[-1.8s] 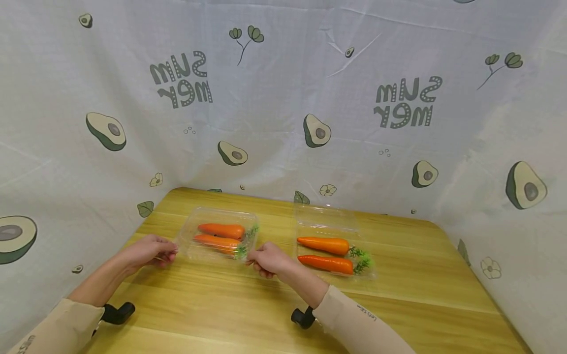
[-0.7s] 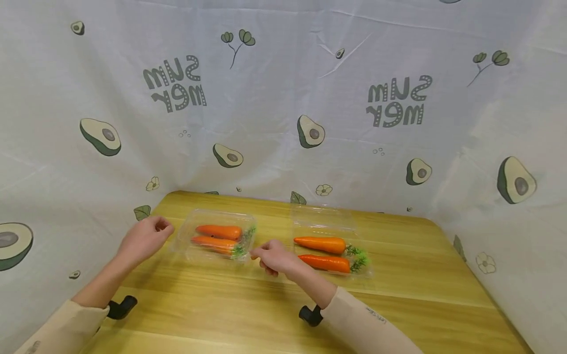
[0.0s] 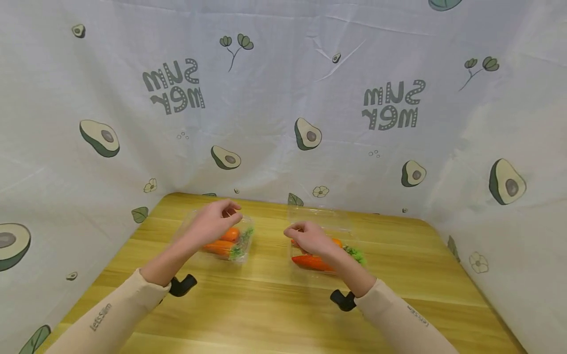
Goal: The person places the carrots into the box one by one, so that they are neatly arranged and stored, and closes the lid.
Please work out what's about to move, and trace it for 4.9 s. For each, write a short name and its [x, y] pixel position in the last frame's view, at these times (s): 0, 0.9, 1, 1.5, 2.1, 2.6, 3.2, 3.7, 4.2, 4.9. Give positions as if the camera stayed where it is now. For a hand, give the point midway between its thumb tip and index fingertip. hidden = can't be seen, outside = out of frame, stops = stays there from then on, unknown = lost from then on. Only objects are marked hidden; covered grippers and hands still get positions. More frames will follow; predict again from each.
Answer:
left hand: [251, 215] [303, 217] [304, 217] [306, 214] [303, 216] [303, 221] [304, 221] [302, 218] [304, 216] [302, 209]
right hand: [294, 234] [328, 222] [330, 221] [342, 218] [354, 220] [362, 224] [362, 225] [362, 225] [362, 220] [368, 214]

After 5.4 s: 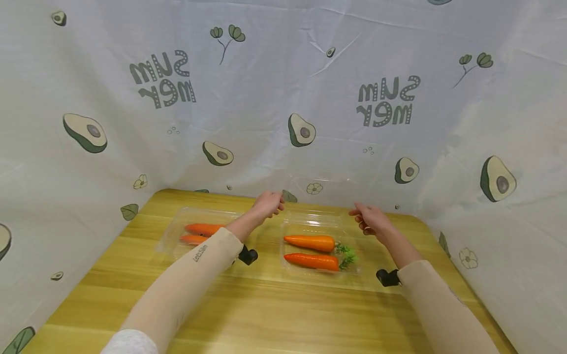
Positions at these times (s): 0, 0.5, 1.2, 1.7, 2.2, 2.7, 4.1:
clear plastic clamshell box with hinged lid: [319, 228] [320, 231] [320, 239] [320, 243] [320, 246] stops
left hand: [293, 198] [293, 200] [293, 211] [296, 222] [296, 231] [296, 239] [298, 270]
right hand: [364, 211] [366, 213] [367, 221] [368, 227] [367, 237] [366, 242] [368, 275]

